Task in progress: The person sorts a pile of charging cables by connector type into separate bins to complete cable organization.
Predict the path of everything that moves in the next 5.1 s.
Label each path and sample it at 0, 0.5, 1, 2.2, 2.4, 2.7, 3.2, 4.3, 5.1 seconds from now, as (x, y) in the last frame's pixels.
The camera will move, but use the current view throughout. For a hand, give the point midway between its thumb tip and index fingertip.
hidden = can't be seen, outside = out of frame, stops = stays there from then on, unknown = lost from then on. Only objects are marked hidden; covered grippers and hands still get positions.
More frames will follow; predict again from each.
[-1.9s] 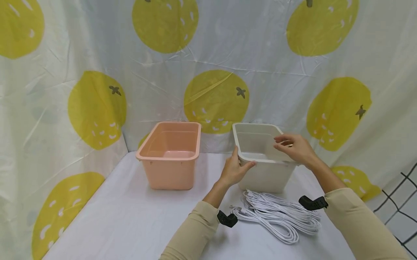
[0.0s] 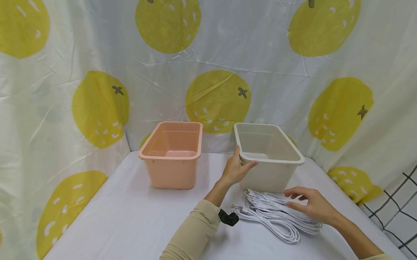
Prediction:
coiled white charging cable: (275, 202) (275, 202) (277, 202) (284, 181) (285, 177) (284, 162) (277, 148) (257, 154) hidden
right hand: (290, 201) (287, 210) (290, 207) (302, 188) (304, 183) (303, 169) (297, 152) (280, 140) (281, 145)

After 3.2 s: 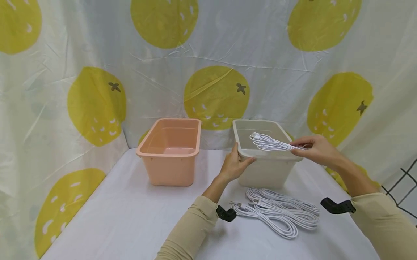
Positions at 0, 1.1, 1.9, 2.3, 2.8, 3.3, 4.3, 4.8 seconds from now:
coiled white charging cable: (276, 145) (256, 151) hidden hidden hidden hidden hidden hidden
right hand: (296, 149) (279, 137) (279, 142) (279, 147) (284, 155) (292, 167) (293, 197) (294, 201)

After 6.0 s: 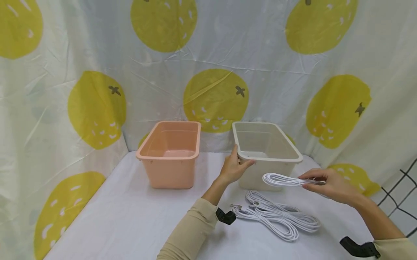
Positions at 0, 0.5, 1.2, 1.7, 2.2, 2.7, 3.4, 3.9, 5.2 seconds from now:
coiled white charging cable: (291, 181) (287, 154) (270, 140) (262, 141) hidden hidden hidden hidden hidden
right hand: (308, 183) (303, 156) (285, 143) (276, 140) (277, 141) (280, 150) (290, 175) (291, 188) (291, 218)

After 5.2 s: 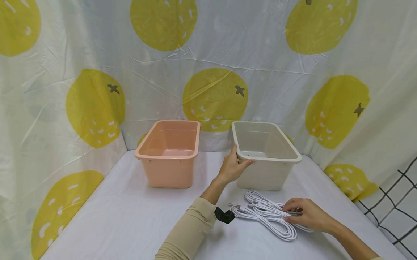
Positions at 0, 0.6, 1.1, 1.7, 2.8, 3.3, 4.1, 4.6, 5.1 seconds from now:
coiled white charging cable: (284, 212) (284, 206) (289, 185) (290, 161) (270, 137) hidden hidden hidden hidden
right hand: (289, 218) (292, 209) (299, 189) (301, 165) (277, 139) (274, 135) (274, 143) (280, 158) (283, 173)

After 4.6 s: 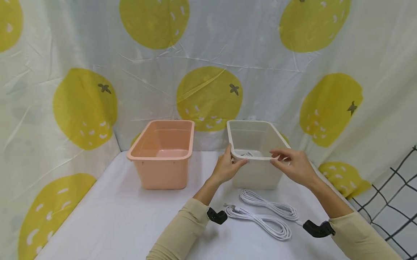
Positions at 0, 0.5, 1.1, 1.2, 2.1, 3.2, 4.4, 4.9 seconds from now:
coiled white charging cable: (269, 205) (269, 205) (269, 205) (269, 205) (269, 204) (284, 181) (270, 137) (265, 129)
right hand: (275, 158) (278, 172) (275, 195) (275, 197) (276, 207) (296, 186) (280, 140) (274, 133)

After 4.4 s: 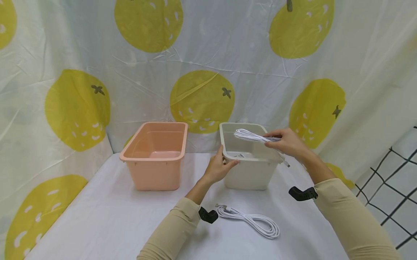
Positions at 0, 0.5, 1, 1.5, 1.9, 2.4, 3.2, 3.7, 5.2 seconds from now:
coiled white charging cable: (259, 138) (255, 131) (241, 155) stops
right hand: (269, 141) (264, 134) (259, 134) (260, 136) (260, 139) (262, 147) (264, 171) (253, 199) (252, 212)

